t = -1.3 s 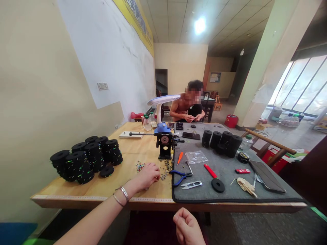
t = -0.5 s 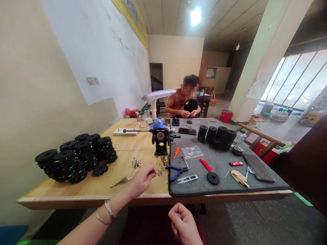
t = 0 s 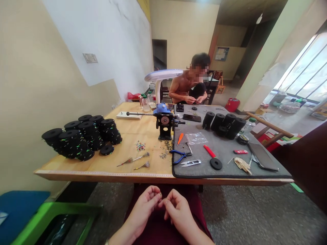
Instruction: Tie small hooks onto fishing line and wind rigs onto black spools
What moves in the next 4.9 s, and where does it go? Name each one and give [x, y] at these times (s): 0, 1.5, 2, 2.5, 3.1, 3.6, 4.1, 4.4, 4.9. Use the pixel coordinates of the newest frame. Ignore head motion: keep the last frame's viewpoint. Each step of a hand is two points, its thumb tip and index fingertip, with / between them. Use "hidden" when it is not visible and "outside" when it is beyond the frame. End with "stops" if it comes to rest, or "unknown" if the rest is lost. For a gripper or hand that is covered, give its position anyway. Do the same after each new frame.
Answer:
left hand: [162, 194]/[159, 193] [161, 193]/[159, 193] [162, 194]/[159, 194] [159, 197]/[160, 191] [161, 197]/[161, 204] [158, 189]/[154, 193] [152, 188]/[147, 194] [163, 197]/[161, 207] [155, 200]/[153, 209]
right hand: [163, 199]/[167, 205] [161, 198]/[164, 205] [160, 198]/[164, 204] [160, 196]/[164, 202] [164, 201]/[164, 207] [171, 201]/[170, 205] [192, 193]/[188, 194] [189, 191]/[183, 187] [155, 207]/[158, 212]

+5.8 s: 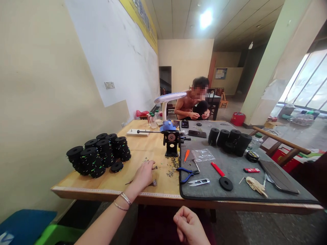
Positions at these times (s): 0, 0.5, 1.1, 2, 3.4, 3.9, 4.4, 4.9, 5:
grey tackle bundle with white stem: [154, 167] [165, 217] [170, 221] [166, 225] stops
left hand: [152, 171]/[156, 165] [170, 215]/[164, 219] [175, 225]/[168, 229] [173, 220]/[169, 224] [172, 221]/[168, 225] [174, 222]/[170, 227] [173, 220]/[168, 225] [174, 227]/[171, 227] [173, 228]/[171, 229]
right hand: [175, 214]/[177, 221] [174, 215]/[178, 222] [171, 219]/[175, 225] [170, 225]/[174, 232] [168, 224]/[174, 232] [170, 220]/[174, 226] [175, 214]/[178, 222] stops

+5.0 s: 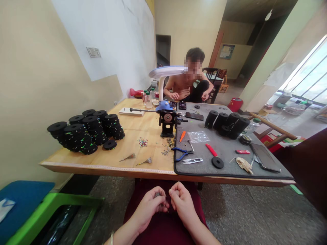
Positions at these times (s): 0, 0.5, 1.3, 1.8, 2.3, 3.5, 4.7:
grey tackle bundle with white stem: [159, 197] [155, 196] [153, 196] [153, 190] [153, 183] [142, 154] [142, 154]
grey tackle bundle with brown stem: [128, 157] [128, 157] [128, 157] [128, 157] [128, 157] hidden [159, 192]
left hand: [167, 198]/[164, 199] [166, 193]/[165, 197] [162, 191]/[162, 192] [164, 187]/[163, 194] [161, 180]/[159, 186] [126, 156]/[130, 151] [165, 194]/[160, 199]
right hand: [169, 188]/[173, 194] [165, 193]/[168, 197] [169, 194]/[172, 198] [170, 188]/[167, 189] [163, 190]/[168, 192] [170, 182]/[169, 189] [163, 189]/[165, 195]

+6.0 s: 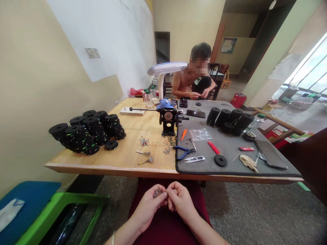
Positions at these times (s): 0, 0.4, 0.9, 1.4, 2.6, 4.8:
left hand: [169, 192]/[166, 194] [166, 190]/[164, 194] [167, 191]/[164, 194] [168, 192]/[165, 197] [171, 197]/[168, 201] unknown
right hand: [166, 186]/[169, 193] [167, 187]/[170, 194] [165, 190]/[169, 197] [167, 187]/[170, 194] [170, 186]/[171, 193] [171, 204]/[170, 205]

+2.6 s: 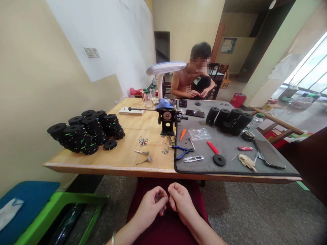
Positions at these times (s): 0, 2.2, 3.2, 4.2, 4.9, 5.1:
right hand: [168, 185]/[170, 192] [169, 204]/[169, 204] [166, 192]/[169, 196] [161, 190]/[163, 191] [168, 182]/[172, 187] [168, 182]/[172, 187]

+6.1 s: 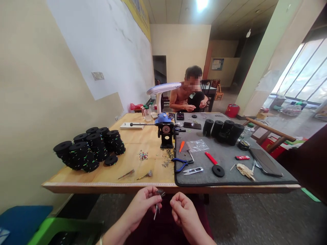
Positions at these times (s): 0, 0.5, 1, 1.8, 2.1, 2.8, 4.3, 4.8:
grey tackle bundle with white stem: [158, 199] [165, 209] [165, 210] [162, 208] [161, 209] [161, 208] [161, 210] [158, 207]
left hand: [163, 195]/[159, 196] [170, 206]/[164, 210] [170, 207]/[164, 211] [170, 205]/[167, 207] [168, 203]/[166, 206] [167, 202]/[165, 205] [172, 209]/[169, 210] [169, 205]/[168, 210]
right hand: [171, 198]/[174, 204] [166, 201]/[170, 208] [166, 202]/[170, 208] [168, 201]/[171, 207] [168, 201]/[171, 208] [165, 205]/[169, 211] [171, 196]/[173, 204] [169, 200]/[171, 206]

